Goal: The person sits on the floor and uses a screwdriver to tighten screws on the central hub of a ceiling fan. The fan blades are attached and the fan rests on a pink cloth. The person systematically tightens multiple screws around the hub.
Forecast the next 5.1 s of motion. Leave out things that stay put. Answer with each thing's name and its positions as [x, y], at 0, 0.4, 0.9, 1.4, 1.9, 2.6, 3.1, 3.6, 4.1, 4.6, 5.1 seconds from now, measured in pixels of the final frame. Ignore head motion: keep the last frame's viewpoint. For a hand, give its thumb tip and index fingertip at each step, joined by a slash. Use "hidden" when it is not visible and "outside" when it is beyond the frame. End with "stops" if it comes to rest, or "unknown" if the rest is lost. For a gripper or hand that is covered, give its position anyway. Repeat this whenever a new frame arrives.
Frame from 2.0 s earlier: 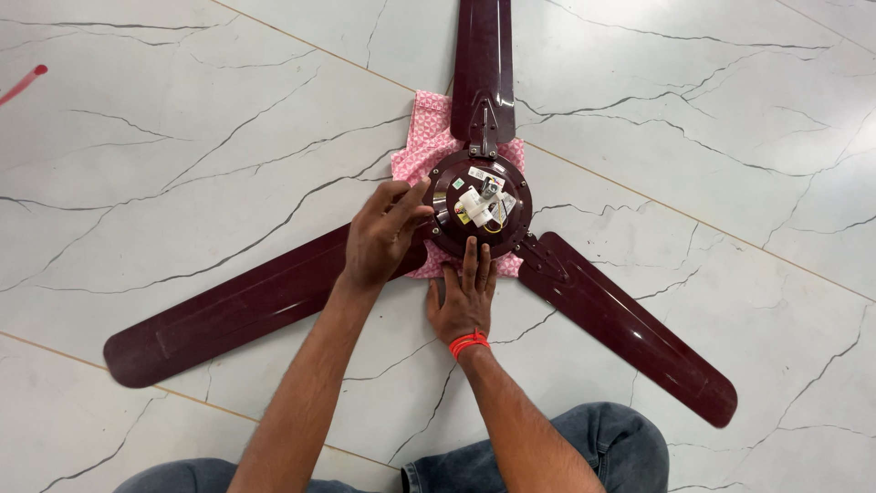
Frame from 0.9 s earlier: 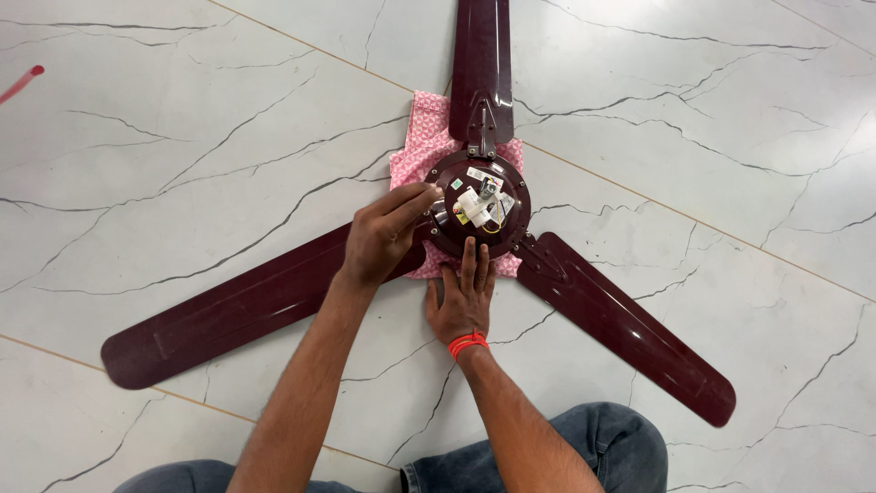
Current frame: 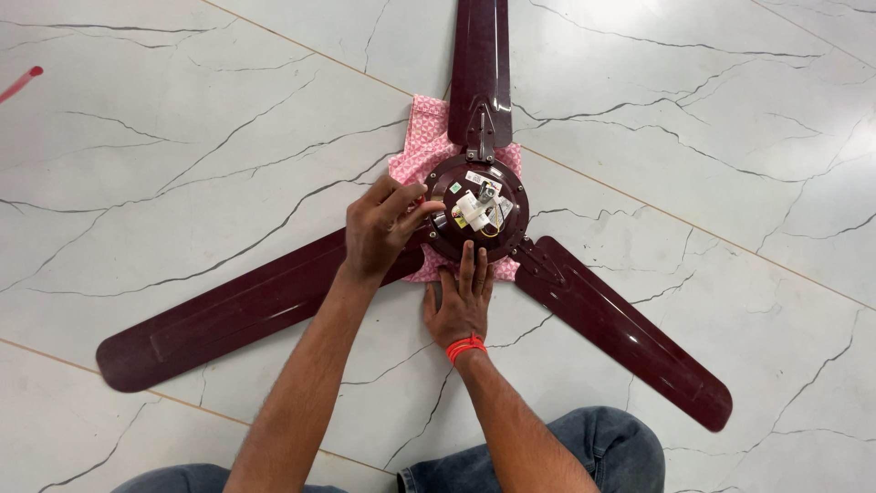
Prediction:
left hand: [440, 206]/[425, 188] [419, 206]/[442, 180] [434, 208]/[447, 180] [446, 210]/[453, 186] [424, 204]/[435, 184] [449, 208]/[435, 193] [417, 206]/[439, 174] [437, 212]/[446, 183] [443, 214]/[430, 201] [432, 213]/[445, 185] [434, 217]/[446, 190]

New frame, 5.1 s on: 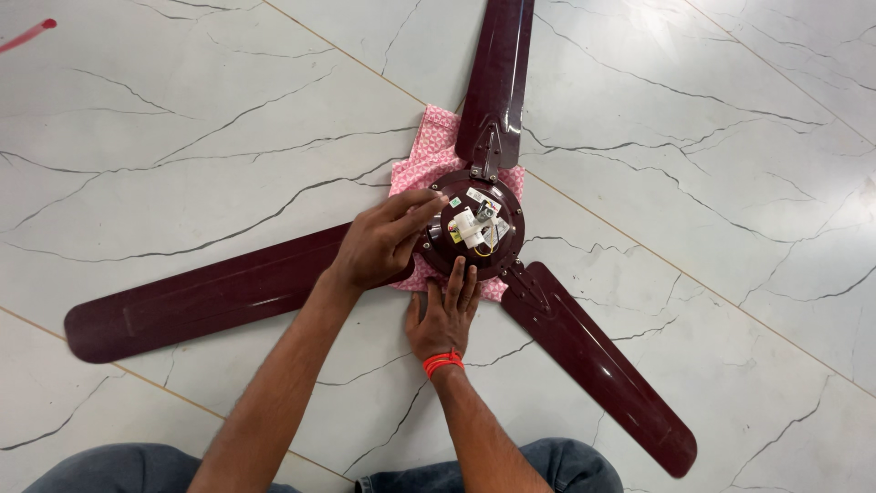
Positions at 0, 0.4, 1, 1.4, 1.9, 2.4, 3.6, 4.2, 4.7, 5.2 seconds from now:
left hand: [425, 226]/[440, 202] [437, 224]/[444, 192] [431, 213]/[443, 186] [441, 229]/[447, 197] [441, 231]/[445, 194] [438, 225]/[447, 203] [412, 209]/[413, 193] [430, 260]/[420, 204] [429, 253]/[422, 202] [430, 250]/[425, 206]

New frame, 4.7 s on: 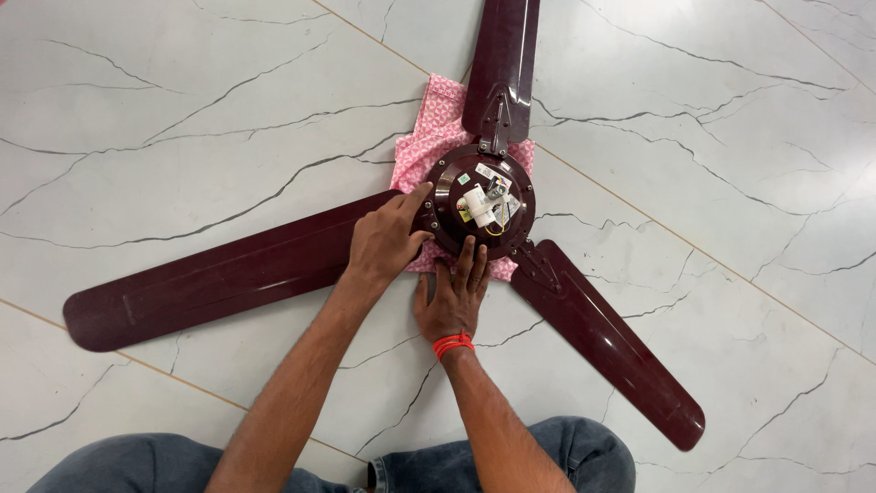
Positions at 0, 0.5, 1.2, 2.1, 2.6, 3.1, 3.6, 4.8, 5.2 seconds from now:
small screwdriver with red cap: hidden hidden hidden [409, 215] [427, 252] [510, 245] [536, 246] [550, 119] [547, 119]
left hand: [433, 236]/[425, 183] [433, 233]/[429, 187] [432, 236]/[429, 188] [408, 203]/[413, 196] [437, 255]/[426, 240] [450, 263]/[419, 203] [444, 261]/[412, 206] [467, 262]/[442, 204] [467, 261]/[442, 206]
right hand: [423, 277]/[438, 265] [423, 277]/[440, 264] [423, 277]/[439, 265] [424, 275]/[439, 262] [423, 289]/[438, 266] [493, 254]/[495, 255] [523, 245]/[527, 238] [535, 129]/[573, 90] [533, 114]/[555, 102]

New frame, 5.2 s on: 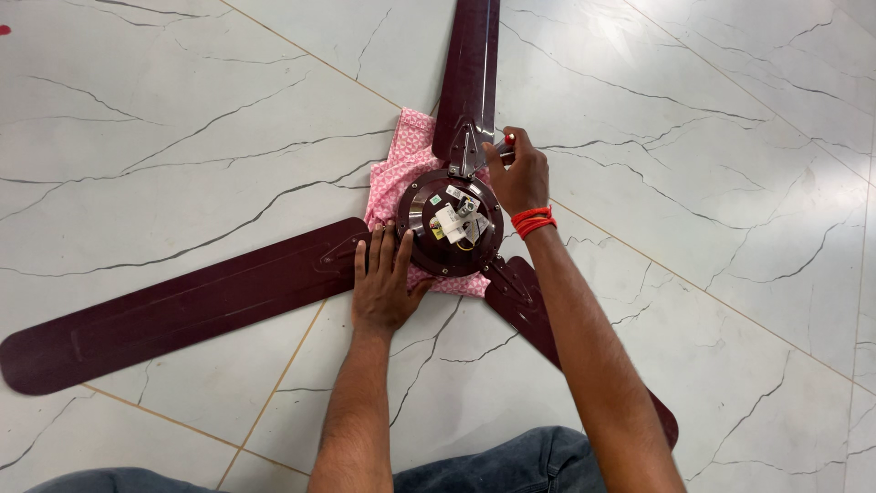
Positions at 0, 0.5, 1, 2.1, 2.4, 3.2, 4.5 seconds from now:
small screwdriver with red cap: [497, 149] [476, 154] [433, 110] [442, 59] [504, 102] [492, 133] [485, 136]
right hand: [485, 145]/[503, 134] [494, 135]/[501, 148] [466, 159]/[473, 155] [445, 77]/[453, 39] [499, 119]/[514, 74] [483, 143]/[501, 113] [488, 113]/[506, 146]

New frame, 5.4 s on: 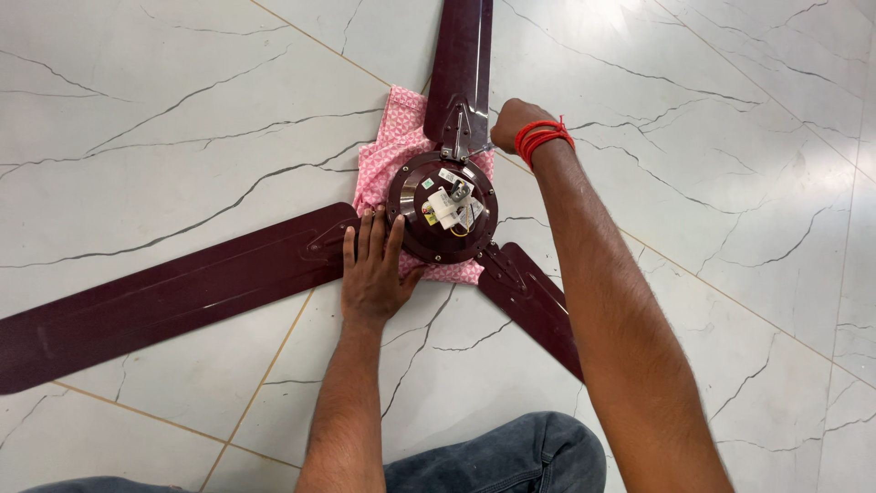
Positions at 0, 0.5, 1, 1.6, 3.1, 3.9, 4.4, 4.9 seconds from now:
small screwdriver with red cap: [482, 148] [482, 146] [476, 111] [480, 111] [483, 114] [478, 115] hidden hidden
right hand: [502, 133]/[512, 143] [493, 137]/[509, 141] [483, 120]/[494, 137] [492, 131]/[491, 128] [507, 125]/[508, 126] [476, 144]/[493, 129] [483, 151]/[492, 137] [477, 149]/[495, 130]

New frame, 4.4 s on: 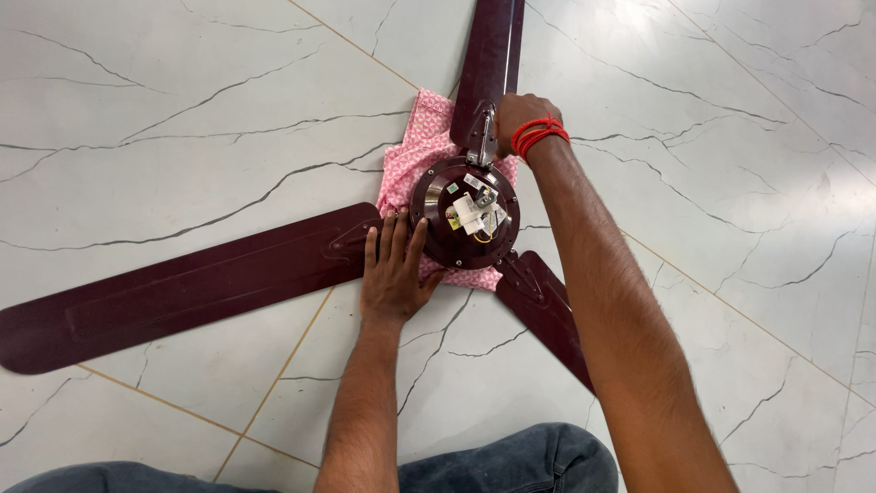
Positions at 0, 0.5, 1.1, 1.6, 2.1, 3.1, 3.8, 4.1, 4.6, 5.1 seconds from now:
right hand: [500, 160]/[510, 146] [493, 157]/[513, 139] [489, 161]/[511, 137] [491, 156]/[511, 144] [484, 151]/[509, 141] [484, 153]/[508, 139] [509, 156]/[507, 142] [503, 132]/[510, 117] [505, 102]/[509, 114] [482, 119]/[507, 108]

